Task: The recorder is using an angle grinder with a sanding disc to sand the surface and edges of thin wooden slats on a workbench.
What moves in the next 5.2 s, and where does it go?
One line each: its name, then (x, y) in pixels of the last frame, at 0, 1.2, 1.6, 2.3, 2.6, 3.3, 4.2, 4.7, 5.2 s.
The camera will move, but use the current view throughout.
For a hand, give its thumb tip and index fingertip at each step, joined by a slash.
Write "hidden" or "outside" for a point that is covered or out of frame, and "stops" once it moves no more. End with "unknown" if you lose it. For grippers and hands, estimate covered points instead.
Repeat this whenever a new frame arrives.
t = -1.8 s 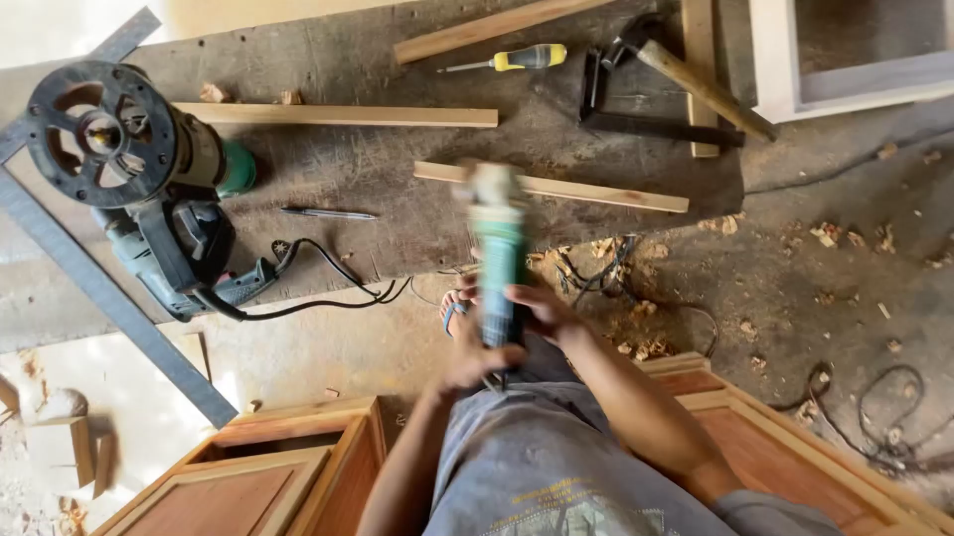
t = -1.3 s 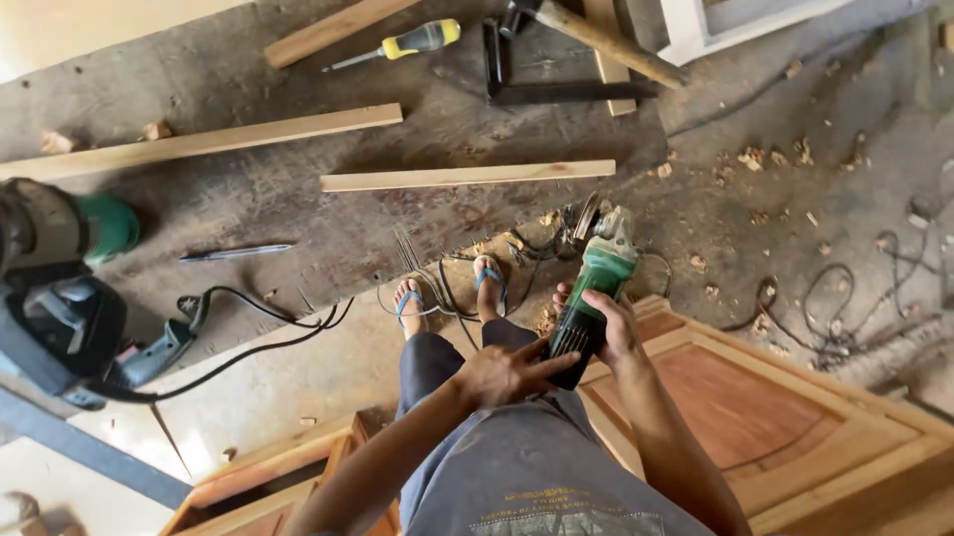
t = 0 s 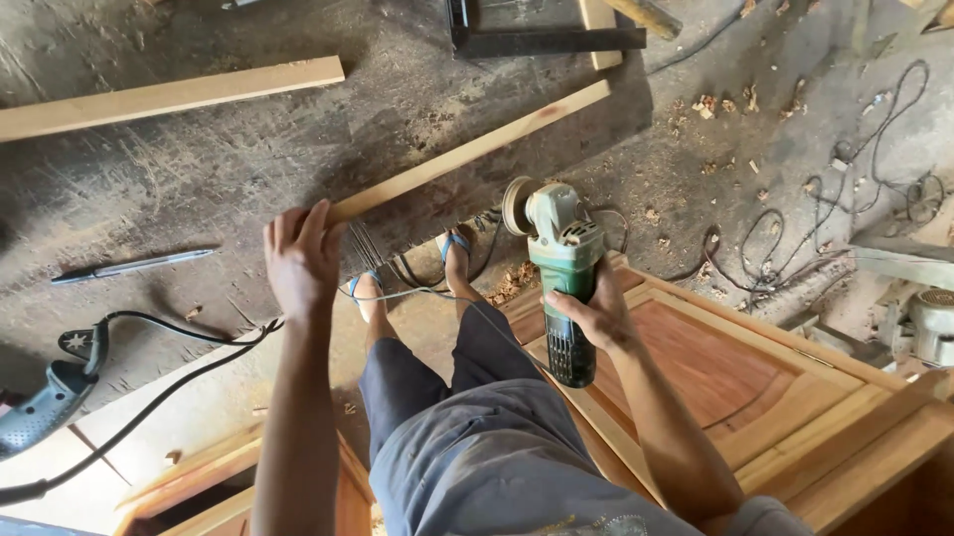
green angle grinder with sanding disc: (565, 271) (457, 236) (404, 257) (376, 262) (353, 270) (360, 266) (364, 260) (439, 224) (432, 236)
thin wooden slat with a reddish knot: (459, 155) (378, 167) (298, 196) (260, 215) (254, 219) (257, 218) (276, 203) (349, 167) (335, 175)
left hand: (340, 221)/(319, 206) (367, 284)/(284, 237) (360, 286)/(274, 239) (356, 288)/(271, 240) (355, 289)/(270, 240) (353, 291)/(269, 240) (354, 285)/(270, 239) stops
right hand: (550, 300)/(566, 239) (443, 267)/(466, 194) (392, 288)/(407, 213) (367, 294)/(376, 224) (349, 304)/(353, 229) (354, 298)/(360, 223) (359, 293)/(368, 215) (426, 255)/(445, 185) (423, 267)/(437, 198)

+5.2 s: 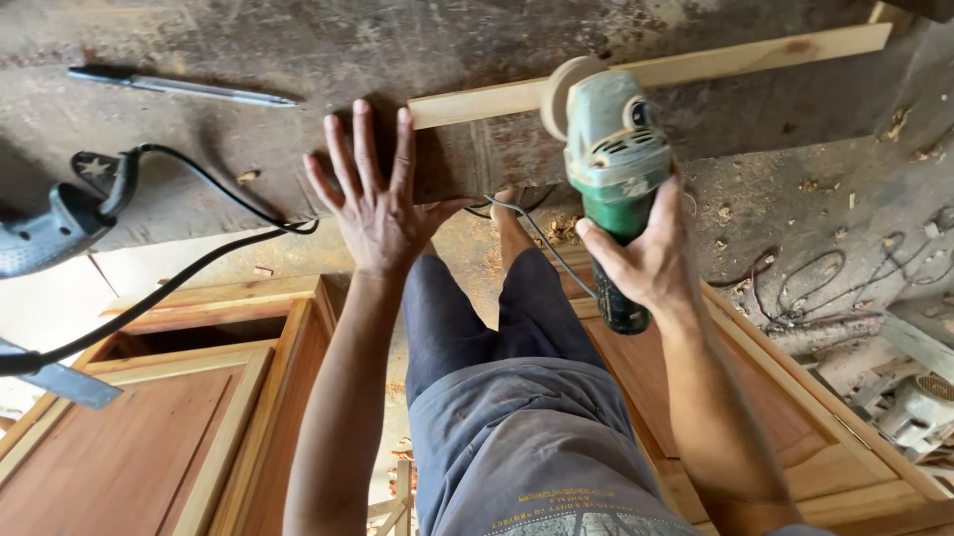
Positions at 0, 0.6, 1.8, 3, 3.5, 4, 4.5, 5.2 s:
green angle grinder with sanding disc: (616, 191) (522, 189) (594, 180) (821, 158) (749, 154) (632, 167) (513, 185) (734, 153)
thin wooden slat with a reddish knot: (653, 71) (619, 72) (645, 72) (628, 83) (645, 79) (657, 69) (641, 71) (623, 80)
right hand: (585, 224)/(647, 145) (495, 230)/(554, 135) (565, 216)/(628, 129) (779, 183)/(857, 128) (705, 185)/(792, 104) (592, 205)/(676, 120) (491, 225)/(560, 126) (686, 187)/(783, 105)

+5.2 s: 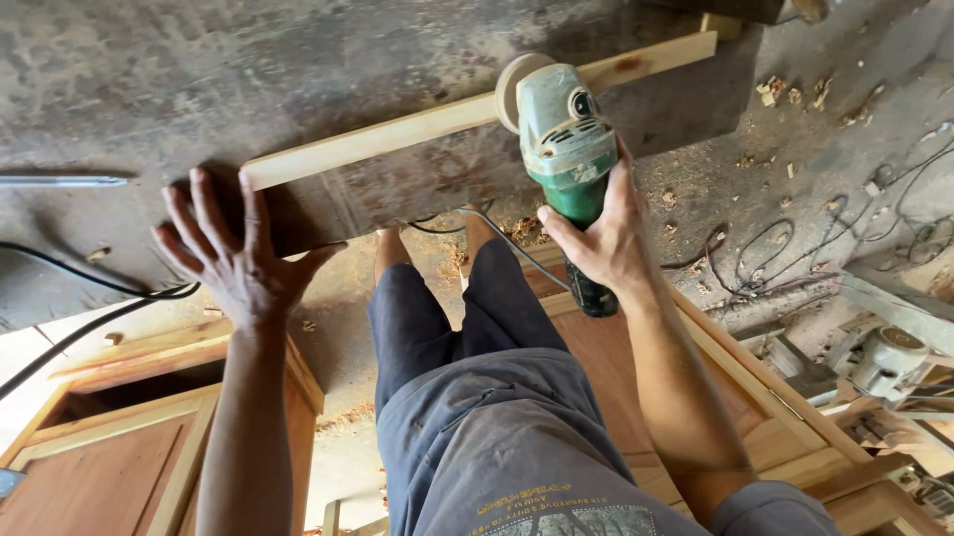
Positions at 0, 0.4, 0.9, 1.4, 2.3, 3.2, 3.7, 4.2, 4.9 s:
green angle grinder with sanding disc: (572, 176) (700, 154) (646, 212) (515, 228) (576, 204) (732, 175) (792, 220) (691, 255) (513, 250)
thin wooden slat with a reddish knot: (481, 109) (471, 121) (415, 156) (414, 158) (401, 164) (428, 164) (350, 61) (463, 133) (441, 115)
left hand: (341, 248)/(245, 169) (337, 249)/(241, 183) (385, 193)/(365, 146) (426, 191)/(342, 128) (421, 197)/(345, 134) (426, 198)/(355, 133) (417, 90)/(398, 97) (371, 201)/(331, 221) (323, 233)/(203, 217)
right hand: (539, 212)/(604, 126) (664, 179)/(727, 124) (616, 241)/(660, 176) (493, 261)/(537, 173) (550, 238)/(603, 153) (699, 199)/(758, 149) (758, 239)/(812, 189) (659, 285)/(696, 231) (492, 279)/(529, 204)

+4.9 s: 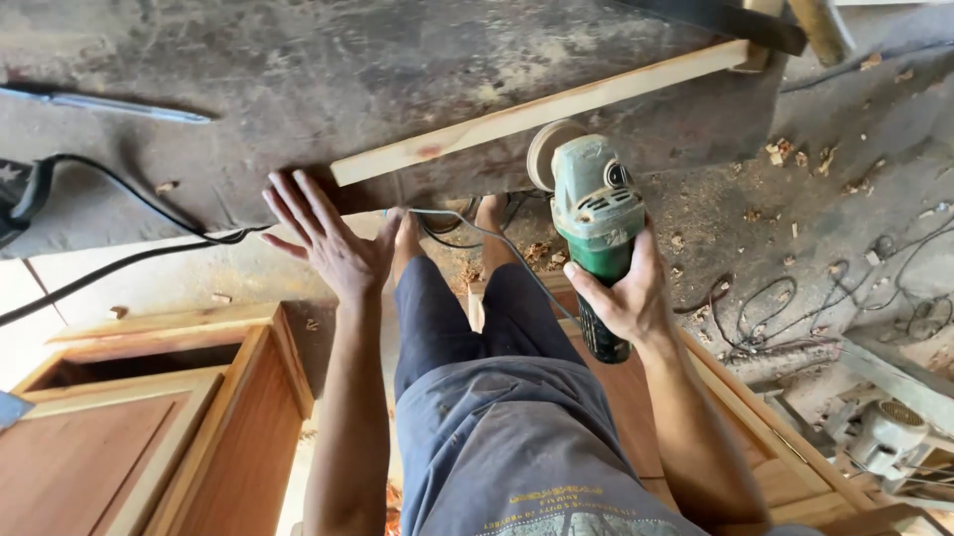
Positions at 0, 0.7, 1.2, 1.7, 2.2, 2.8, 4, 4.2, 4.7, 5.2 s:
green angle grinder with sanding disc: (598, 243) (394, 233) (376, 231) (372, 230) (371, 226) (376, 232) (403, 218) (374, 225) (426, 213) (359, 229)
thin wooden slat with a reddish knot: (540, 110) (486, 108) (463, 110) (462, 110) (466, 108) (477, 103) stops
left hand: (404, 207)/(295, 173) (381, 205)/(316, 160) (376, 203)/(311, 160) stops
right hand: (573, 269)/(620, 200) (380, 269)/(403, 183) (365, 266)/(386, 176) (363, 266)/(380, 177) (361, 263)/(380, 173) (370, 266)/(391, 182) (393, 255)/(415, 169) (370, 262)/(384, 174) (409, 249)/(441, 172) (353, 268)/(367, 177)

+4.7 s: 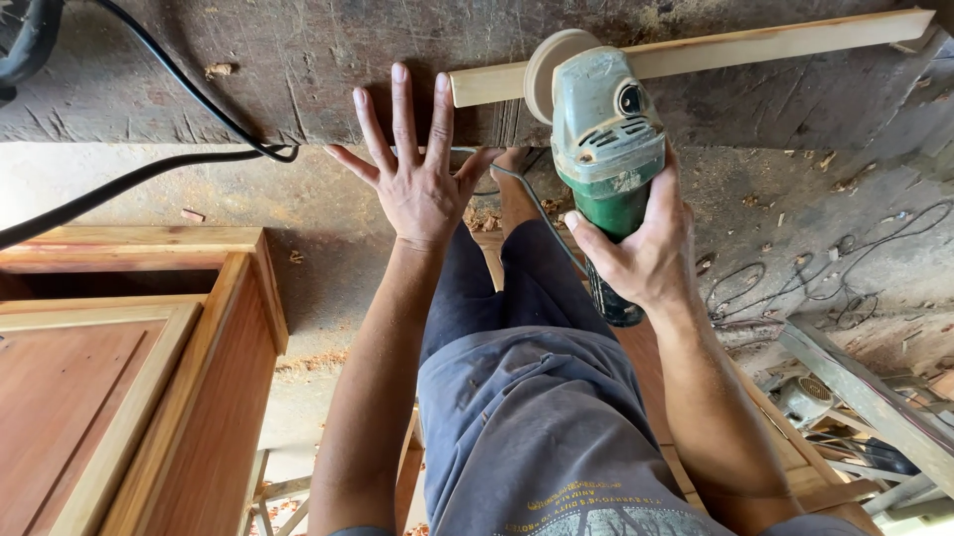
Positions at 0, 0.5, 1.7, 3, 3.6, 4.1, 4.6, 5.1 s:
green angle grinder with sanding disc: (608, 179) (537, 184) (748, 172) (644, 191) (764, 186) (867, 185) (844, 205) (669, 194)
thin wooden slat with a reddish knot: (689, 55) (687, 59) (670, 71) (691, 68) (653, 79) (644, 86) (657, 90) (636, 83)
left hand: (502, 148)/(443, 80) (497, 149)/(443, 82) (489, 155)/(413, 83) (489, 158)/(415, 80) (479, 160)/(403, 85) (466, 169)/(392, 97) (528, 135)/(516, 65) (518, 120)/(460, 49)
right hand: (572, 217)/(644, 133) (511, 228)/(574, 121) (703, 201)/(791, 127) (612, 224)/(701, 141) (720, 214)/(820, 139) (821, 209)/(919, 153) (813, 222)/(877, 166) (630, 228)/(716, 137)

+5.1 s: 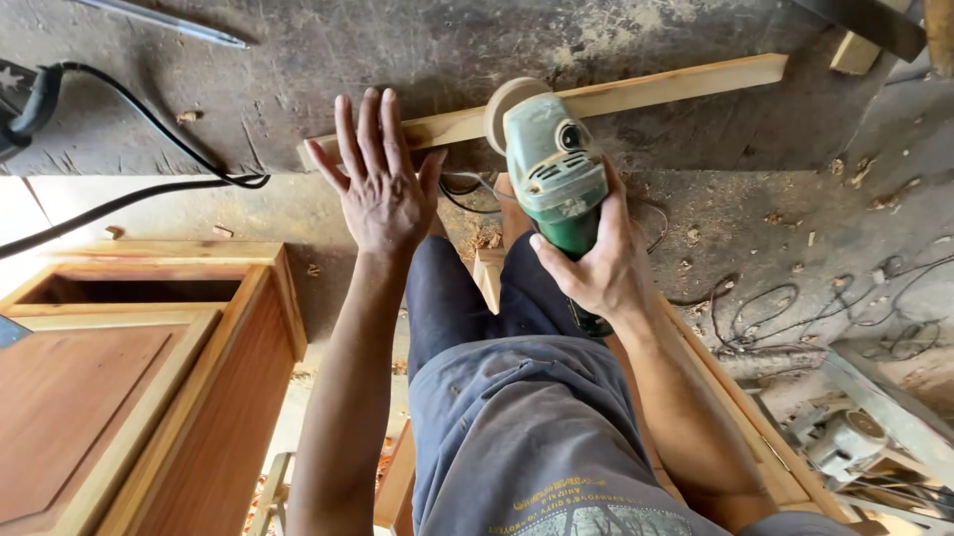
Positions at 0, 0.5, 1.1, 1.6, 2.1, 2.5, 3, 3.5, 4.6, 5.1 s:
green angle grinder with sanding disc: (563, 207) (536, 199) (702, 170) (792, 164) (718, 188) (822, 188) (876, 257) (787, 286) (496, 189) (406, 191)
thin wooden slat with a reddish knot: (547, 109) (526, 114) (518, 116) (537, 111) (522, 125) (556, 120) (566, 100) (606, 110) (554, 78) (518, 80)
left hand: (444, 149)/(383, 94) (441, 152)/(378, 94) (421, 163)/(397, 107) (421, 153)/(389, 104) (415, 164)/(383, 112) (413, 164)/(385, 114) (447, 133)/(418, 91) (501, 129)/(490, 97) (397, 175)/(332, 102) (387, 177)/(327, 104)
right hand: (533, 240)/(596, 153) (521, 234)/(575, 144) (665, 203)/(738, 135) (741, 192)/(772, 183) (681, 223)/(780, 155) (772, 211)/(865, 158) (836, 265)/(899, 225) (754, 300)/(805, 258) (469, 220)/(525, 136) (387, 227)/(423, 136)

